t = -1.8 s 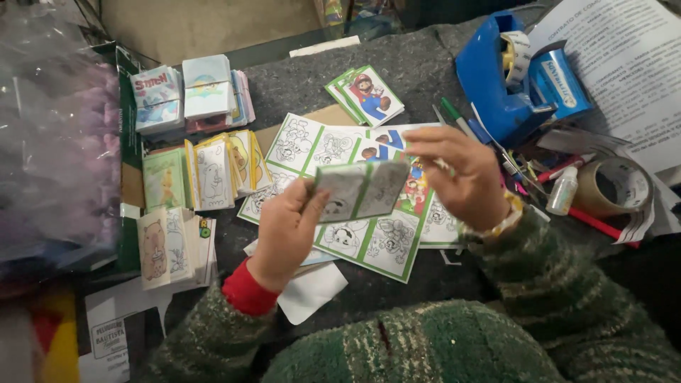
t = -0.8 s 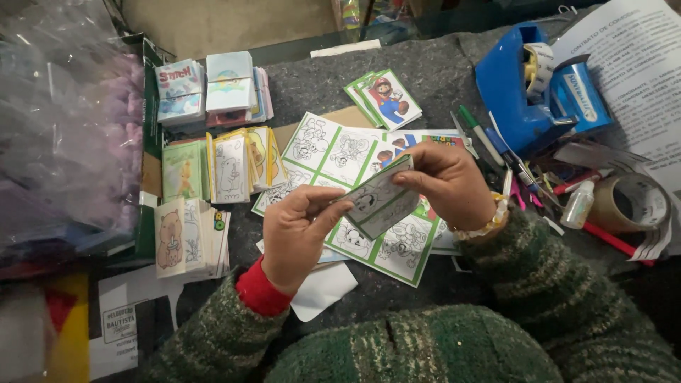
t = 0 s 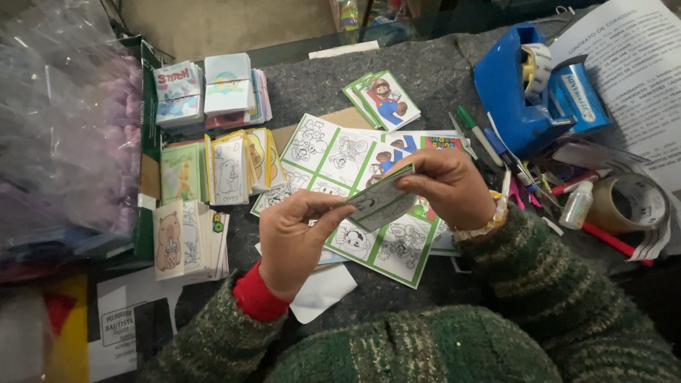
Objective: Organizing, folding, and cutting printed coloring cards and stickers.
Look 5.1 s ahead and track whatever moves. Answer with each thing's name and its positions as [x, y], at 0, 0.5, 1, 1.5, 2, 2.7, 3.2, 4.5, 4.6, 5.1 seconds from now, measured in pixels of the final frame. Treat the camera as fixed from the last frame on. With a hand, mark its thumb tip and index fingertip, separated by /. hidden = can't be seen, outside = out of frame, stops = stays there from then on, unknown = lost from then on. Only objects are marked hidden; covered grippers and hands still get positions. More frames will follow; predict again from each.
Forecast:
green-bordered Mario coloring sheet: [381, 198] [384, 196] [387, 205] [386, 214] [385, 216] [357, 186] [354, 156] [355, 152] [352, 155] [330, 165]
left hand: [348, 213]/[341, 204] [349, 213]/[347, 204] [350, 212]/[350, 205] [365, 215]/[372, 201] [356, 213]/[361, 200] [316, 186]/[315, 175] [352, 214]/[373, 204] [342, 191]/[339, 173] [335, 187]/[337, 178] [308, 172]/[316, 155]
right hand: [399, 183]/[391, 180] [403, 184]/[393, 180] [410, 188]/[400, 182] [400, 203]/[393, 199] [392, 203]/[385, 197] [388, 181]/[418, 177] [395, 173]/[390, 176] [392, 163]/[381, 158] [389, 165]/[378, 161] [475, 116]/[471, 108]

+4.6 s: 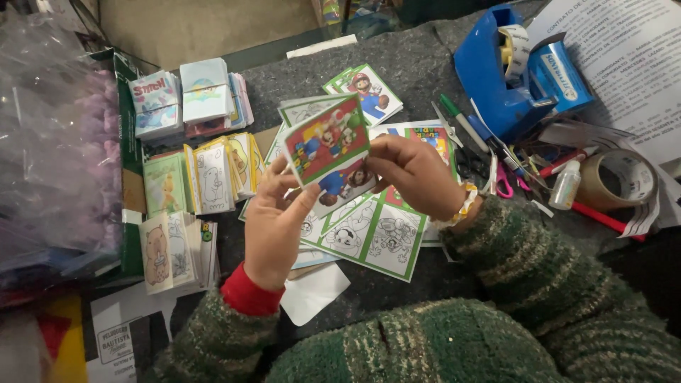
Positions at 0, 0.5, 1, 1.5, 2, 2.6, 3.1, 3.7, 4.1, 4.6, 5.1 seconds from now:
green-bordered Mario coloring sheet: [330, 155] [310, 166] [303, 156] [307, 160] [324, 165] [333, 182] [328, 178] [342, 216] [342, 216] [342, 215] [347, 205]
black-handled scissors: [456, 143] [456, 144] [455, 145] [449, 144] [422, 139] [391, 182] [452, 199] [421, 219] [417, 218] stops
left hand: [314, 189]/[316, 180] [288, 175]/[295, 157] [279, 168]/[290, 160] [283, 174]/[291, 157] [301, 184]/[303, 166] [302, 192]/[313, 179] [290, 186]/[285, 155] [309, 204]/[317, 178] [310, 207]/[318, 183] stops
right hand: [369, 163]/[358, 159] [449, 108]/[445, 100] [460, 168]/[467, 155] [465, 169]/[453, 155] [407, 190]/[398, 155] [392, 195]/[393, 161] [486, 225]/[444, 193] [478, 243]/[431, 227] [469, 244]/[428, 225] [472, 241]/[432, 221] [474, 231]/[440, 219]

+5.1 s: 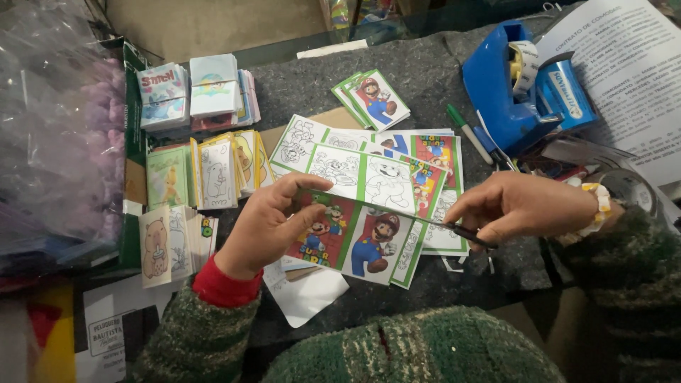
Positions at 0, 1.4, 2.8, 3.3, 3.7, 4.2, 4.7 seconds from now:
green-bordered Mario coloring sheet: [356, 207] [360, 214] [359, 212] [342, 183] [341, 184] [341, 172] [346, 172]
black-handled scissors: [426, 220] [418, 232] [426, 228] [468, 157] [460, 152] stops
left hand: [320, 212]/[328, 188] [330, 228]/[339, 195] [332, 229]/[341, 193] [310, 195]/[316, 184] [311, 188]/[286, 135] [316, 187]/[289, 142] [317, 188]/[302, 187]
right hand: [482, 240]/[448, 227] [467, 255]/[431, 240] [476, 244]/[443, 235] [484, 186]/[488, 169] [391, 206]/[382, 186] [375, 178]/[371, 171] [380, 175]/[376, 165]

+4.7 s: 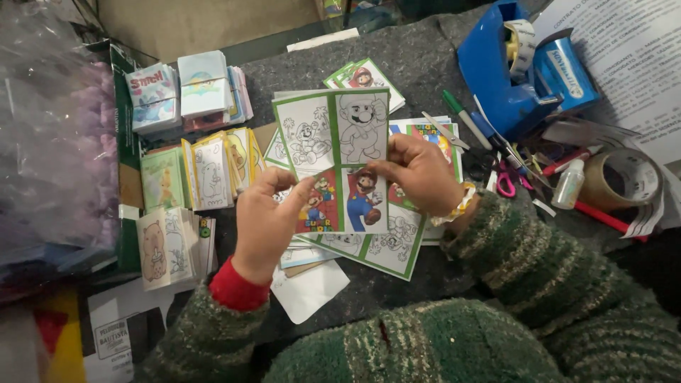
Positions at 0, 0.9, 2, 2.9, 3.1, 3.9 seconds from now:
green-bordered Mario coloring sheet: [336, 165] [331, 215] [330, 169] [321, 154] [337, 175] [330, 187]
left hand: [308, 182]/[293, 182] [290, 204]/[289, 195] [195, 140]/[292, 130] [291, 188]/[293, 171] [294, 186]/[294, 174] [305, 188]/[319, 148]
right hand: [371, 167]/[367, 156] [383, 179]/[394, 134] [399, 173]/[368, 150] [394, 168]/[384, 157] [399, 174]/[385, 167] [369, 221]/[354, 216]

